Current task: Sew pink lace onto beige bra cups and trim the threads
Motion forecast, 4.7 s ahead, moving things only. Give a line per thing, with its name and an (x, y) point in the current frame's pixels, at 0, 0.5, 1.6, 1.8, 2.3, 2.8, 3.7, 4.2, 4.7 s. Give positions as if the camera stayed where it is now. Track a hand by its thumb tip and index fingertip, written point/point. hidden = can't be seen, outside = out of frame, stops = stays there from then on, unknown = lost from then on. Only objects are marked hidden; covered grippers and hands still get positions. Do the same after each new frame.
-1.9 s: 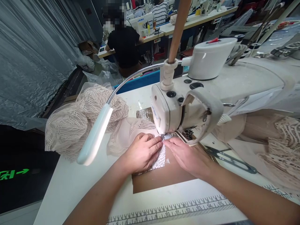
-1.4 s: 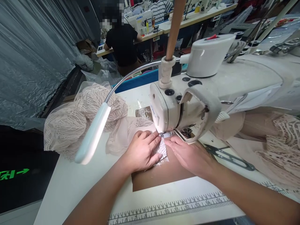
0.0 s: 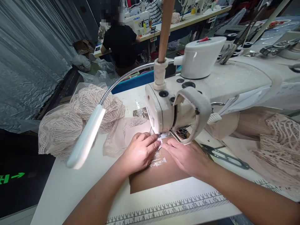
pale pink lace bra: (129, 130) (127, 131) (124, 145) (125, 143) (126, 142) (125, 143) (122, 137) (121, 135) (124, 131)
left hand: (156, 150)/(161, 143) (154, 146)/(158, 139) (153, 158)/(161, 146) (155, 159)/(163, 146) (156, 156)/(163, 143) (156, 156)/(162, 144) (149, 147)/(157, 137) (147, 144)/(153, 135) (145, 140)/(146, 131)
right hand: (173, 149)/(163, 146) (172, 145)/(162, 142) (174, 144)/(165, 144) (175, 145)/(167, 145) (172, 151)/(162, 147) (170, 156)/(167, 157) (169, 153)/(162, 148) (168, 151)/(161, 146) (169, 153)/(163, 151)

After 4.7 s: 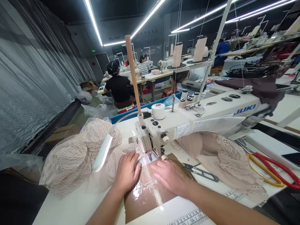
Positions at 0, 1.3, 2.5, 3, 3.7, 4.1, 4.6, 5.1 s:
pale pink lace bra: (121, 155) (135, 190) (142, 204) (144, 206) (146, 205) (149, 203) (148, 205) (148, 207)
black metal thread snips: (201, 173) (184, 167) (160, 172) (157, 178) (163, 175) (158, 176) stops
left hand: (138, 163)/(139, 154) (140, 174)/(140, 168) (150, 180)/(153, 182) (152, 185)/(153, 189) (138, 188)/(141, 178) (139, 181)/(139, 174) (147, 188)/(145, 181) (150, 184)/(150, 189)
right hand: (157, 172)/(154, 171) (189, 171)/(183, 166) (156, 173)/(152, 171) (153, 181)/(152, 182) (157, 179)/(159, 181) (150, 178)/(153, 184) (152, 182)/(153, 186) (152, 181)/(150, 180)

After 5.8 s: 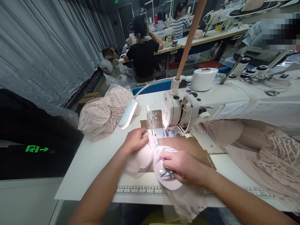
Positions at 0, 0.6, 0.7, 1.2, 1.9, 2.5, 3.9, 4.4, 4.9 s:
pale pink lace bra: (158, 162) (167, 170) (167, 169) (169, 168) (169, 167) (169, 172) (168, 172) (169, 172) (171, 171)
black metal thread snips: (167, 174) (168, 145) (167, 145) (172, 144) (171, 142) (166, 143) (165, 147) (164, 148) (169, 147)
left hand: (147, 137)/(147, 135) (156, 143)/(154, 145) (158, 147)/(157, 145) (161, 149)/(161, 151) (163, 150)/(159, 155) (152, 145)/(150, 147) (161, 150)/(157, 153) (161, 152)/(154, 154) (157, 148)/(158, 150)
right hand: (175, 169)/(172, 171) (160, 148)/(161, 147) (159, 144)/(164, 150) (166, 143)/(162, 143) (161, 146)/(159, 143) (160, 145)/(160, 147) (160, 148)/(158, 147) (160, 149)/(159, 147) (161, 148)/(165, 147)

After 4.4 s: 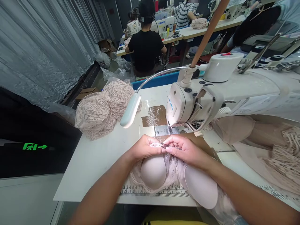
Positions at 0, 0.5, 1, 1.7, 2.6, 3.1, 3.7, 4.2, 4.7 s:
pale pink lace bra: (176, 174) (178, 172) (180, 163) (178, 165) (176, 163) (176, 162) (175, 162) (179, 160) (157, 161)
black metal thread snips: (170, 147) (175, 146) (182, 144) (178, 147) (176, 146) (176, 147) (176, 145) (215, 151) (171, 132)
left hand: (167, 151)/(158, 153) (163, 147)/(162, 149) (159, 131)/(158, 133) (164, 146)/(172, 134) (162, 143)/(172, 135) (163, 140)/(173, 136) (163, 139)/(170, 136) (161, 141)/(169, 130) (131, 155)/(136, 145)
right hand: (166, 148)/(164, 146) (166, 148)/(170, 146) (179, 145)/(183, 150) (183, 147)/(177, 145) (182, 148)/(175, 142) (180, 146)/(173, 139) (177, 145)/(172, 138) (202, 156)/(202, 148) unknown

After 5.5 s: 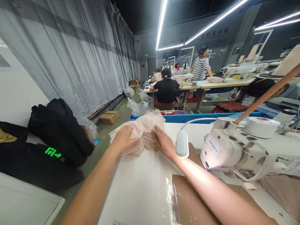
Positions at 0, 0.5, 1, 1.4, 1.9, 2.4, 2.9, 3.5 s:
black metal thread snips: (157, 139) outside outside outside outside outside (213, 216) (267, 219)
pale pink lace bra: (284, 194) (284, 194) outside outside (292, 220) (163, 205) outside (147, 204)
right hand: (157, 137)/(151, 132) (277, 224)/(262, 214) outside outside outside outside/(292, 221) (214, 220)/outside (263, 220)/(250, 206)

